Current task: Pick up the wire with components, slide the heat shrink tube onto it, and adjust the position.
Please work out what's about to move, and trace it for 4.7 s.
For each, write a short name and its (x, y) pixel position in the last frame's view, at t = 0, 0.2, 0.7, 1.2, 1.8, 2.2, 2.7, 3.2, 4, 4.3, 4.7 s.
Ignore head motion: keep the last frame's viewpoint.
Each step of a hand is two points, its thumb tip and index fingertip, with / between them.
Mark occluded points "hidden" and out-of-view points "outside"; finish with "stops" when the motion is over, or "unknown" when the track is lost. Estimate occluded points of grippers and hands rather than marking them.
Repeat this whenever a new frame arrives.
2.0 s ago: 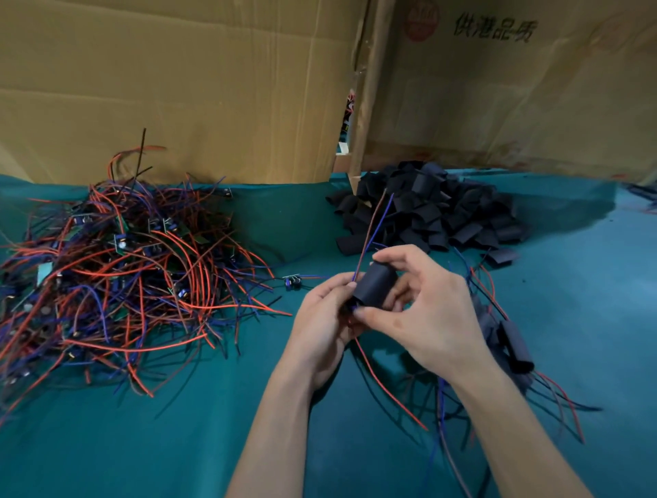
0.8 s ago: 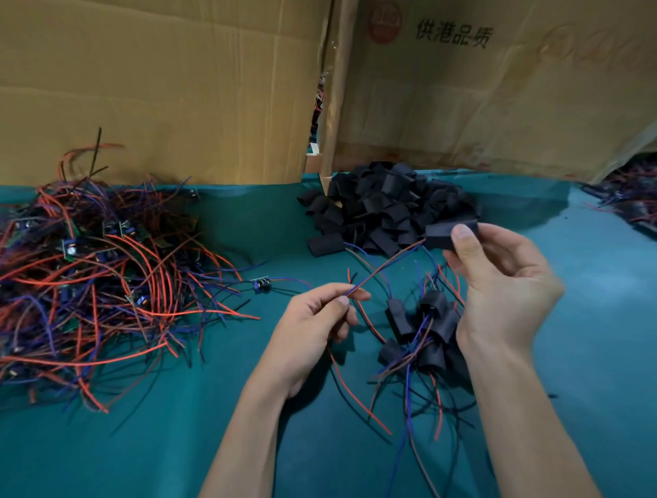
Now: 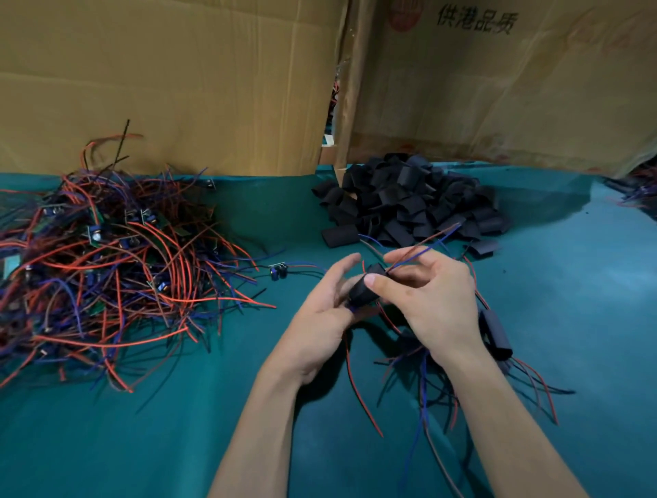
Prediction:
small circuit board with colored wires: (354, 303) (354, 302) (467, 289) hidden hidden hidden hidden hidden hidden hidden hidden
black heat shrink tube: (365, 287) (361, 292) (470, 281) hidden hidden hidden hidden hidden hidden hidden hidden
small circuit board with colored wires: (278, 271) (278, 271) (278, 271) (282, 267) (319, 286) (320, 289) (315, 292) (320, 290) (321, 291) (320, 290) (330, 281)
black heat shrink tube: (341, 236) (341, 236) (341, 236) (341, 236) (341, 236) (337, 235) (361, 190) (345, 184) (372, 165) (357, 202) (358, 249)
left hand: (348, 321)/(363, 260) (357, 312)/(357, 256) (361, 292)/(367, 280) (280, 293)/(288, 283) (313, 262)/(326, 261) (333, 273)/(339, 262) (330, 268)/(339, 266) (332, 268)/(340, 271) (333, 270)/(340, 273) (333, 269)/(341, 273) (348, 280)/(342, 266)
right hand: (365, 280)/(384, 263) (360, 285)/(376, 269) (447, 270)/(463, 276) (289, 272)/(292, 261) (319, 300)/(329, 302) (340, 248)/(326, 217) (352, 193)/(351, 176) (352, 177)/(354, 153) (380, 153)/(381, 135) (359, 193)/(354, 177) (363, 239)/(368, 229)

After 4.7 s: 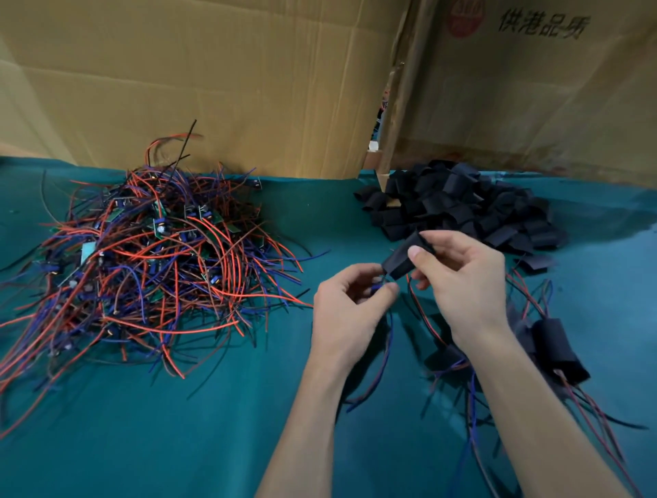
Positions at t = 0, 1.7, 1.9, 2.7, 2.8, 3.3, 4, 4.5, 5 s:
small circuit board with colored wires: hidden hidden (231, 226) (319, 54) (375, 58) (368, 309) (372, 310) (373, 310) (374, 303)
black heat shrink tube: hidden hidden hidden hidden hidden hidden (464, 209) (441, 197) (393, 267)
left hand: (395, 287)/(389, 272) (372, 289)/(385, 282) unknown
right hand: (412, 246)/(419, 236) (385, 233)/(376, 228) (239, 233)/(228, 232) (320, 60)/(317, 63) (382, 65)/(383, 70) (418, 260)/(415, 265) (448, 224)/(463, 200) (430, 206)/(442, 189) (385, 272)/(390, 257)

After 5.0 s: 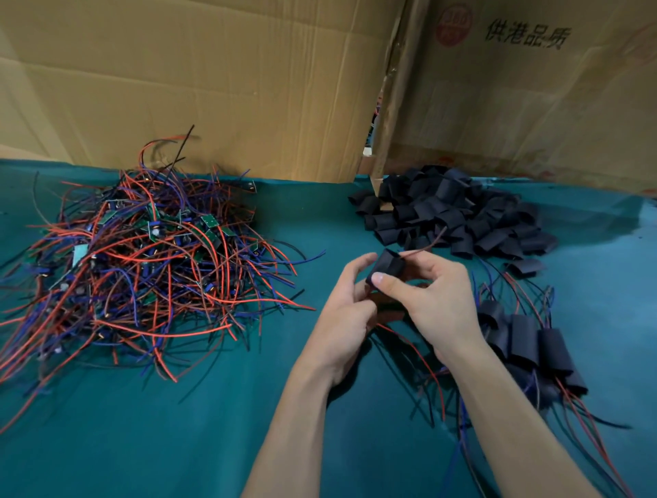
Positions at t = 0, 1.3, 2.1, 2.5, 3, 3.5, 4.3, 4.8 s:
small circuit board with colored wires: (368, 306) (395, 293) (397, 289) hidden hidden hidden hidden hidden
black heat shrink tube: (386, 270) (409, 269) (403, 274) (540, 328) hidden hidden hidden hidden
small circuit board with colored wires: hidden hidden hidden hidden (213, 201) (306, 156) (367, 319) (366, 322)
left hand: (372, 318)/(384, 260) (398, 298)/(381, 280) (397, 285)/(388, 297) (384, 288)/(390, 289) unknown
right hand: (378, 276)/(383, 261) (396, 273)/(400, 268) (388, 279)/(383, 285) (581, 309)/(619, 344) (211, 209)/(200, 200) (303, 150)/(303, 153) (413, 240)/(420, 226) (409, 221)/(422, 213)

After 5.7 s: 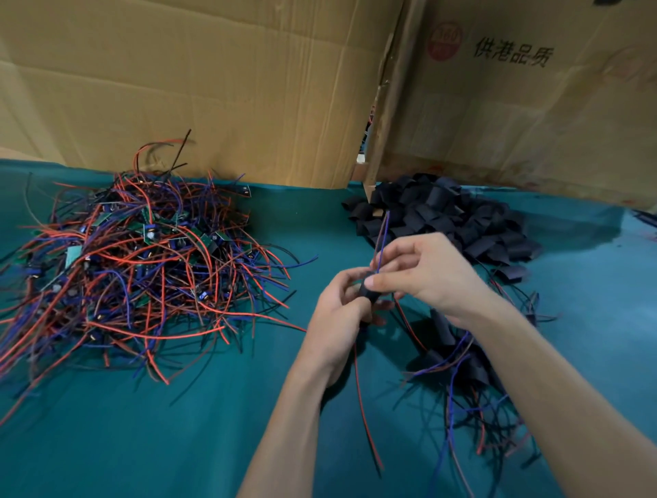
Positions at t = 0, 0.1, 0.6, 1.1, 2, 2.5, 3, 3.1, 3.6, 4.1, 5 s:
small circuit board with colored wires: (363, 310) (361, 313) (379, 293) (383, 290) hidden hidden hidden hidden hidden hidden hidden
black heat shrink tube: (371, 289) (367, 298) (392, 275) (389, 280) hidden hidden hidden hidden hidden hidden hidden
small circuit board with colored wires: hidden hidden hidden hidden hidden (220, 241) (296, 153) (337, 132) (367, 287) (373, 289) (382, 295)
left hand: (375, 313)/(381, 278) (372, 317)/(375, 273) (380, 297)/(376, 288) (379, 291)/(371, 284) (366, 294)/(375, 287) unknown
right hand: (368, 287)/(376, 273) (364, 302)/(368, 290) (393, 265)/(402, 258) (383, 272)/(386, 268) (419, 248)/(434, 242) (234, 249)/(207, 232) (299, 155)/(293, 147) (342, 134)/(338, 121) (373, 289)/(370, 288) (379, 283)/(383, 293) (384, 315)/(382, 291)

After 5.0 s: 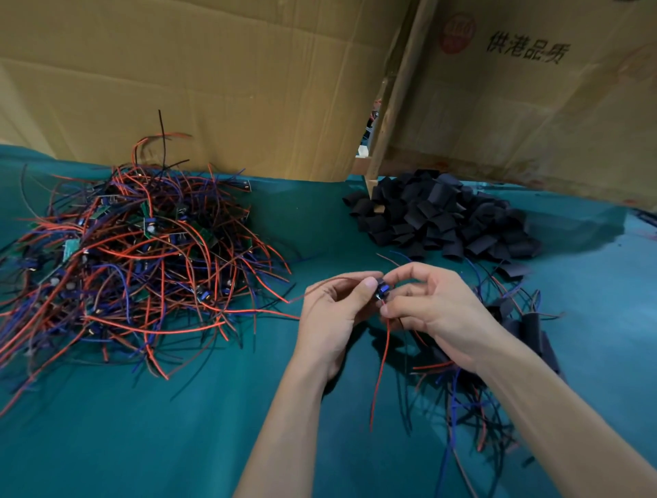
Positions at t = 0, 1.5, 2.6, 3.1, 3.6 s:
small circuit board with colored wires: (382, 293) (354, 297) (363, 298) (388, 288) (388, 288)
black heat shrink tube: hidden (375, 292) (381, 275) (408, 271) (400, 277)
left hand: (374, 284)/(382, 279) (360, 277)/(378, 280) (368, 291)/(391, 269) (384, 297)/(385, 284) (380, 296)/(377, 280)
right hand: (383, 314)/(382, 289) (370, 301)/(373, 277) (374, 270)/(384, 270) (399, 263)/(409, 264) (390, 274)/(401, 269)

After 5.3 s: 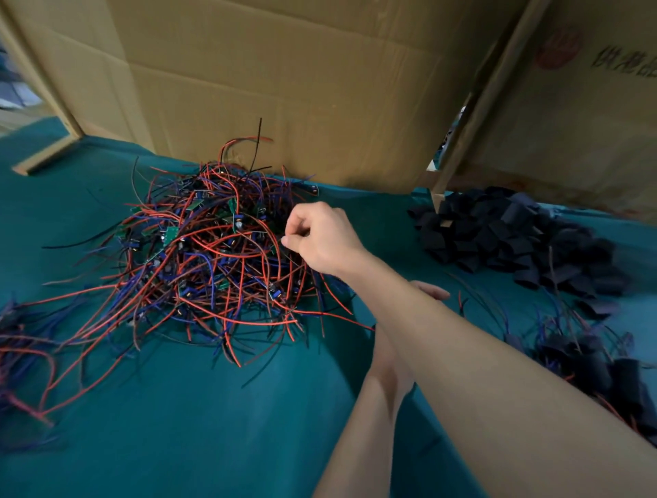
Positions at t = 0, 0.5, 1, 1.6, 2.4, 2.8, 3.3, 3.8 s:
small circuit board with colored wires: hidden (289, 227) (399, 176) (436, 305) (423, 306) (431, 320) (440, 328) (445, 328)
black heat shrink tube: hidden hidden hidden hidden (462, 278) (462, 301) (620, 268) (591, 277)
right hand: (285, 238)/(290, 239) (288, 230)/(282, 223) (405, 183)/(394, 169) (473, 312)/(469, 294) (452, 292)/(457, 265) (453, 300)/(462, 285) (617, 263)/(645, 264) (592, 273)/(613, 277)

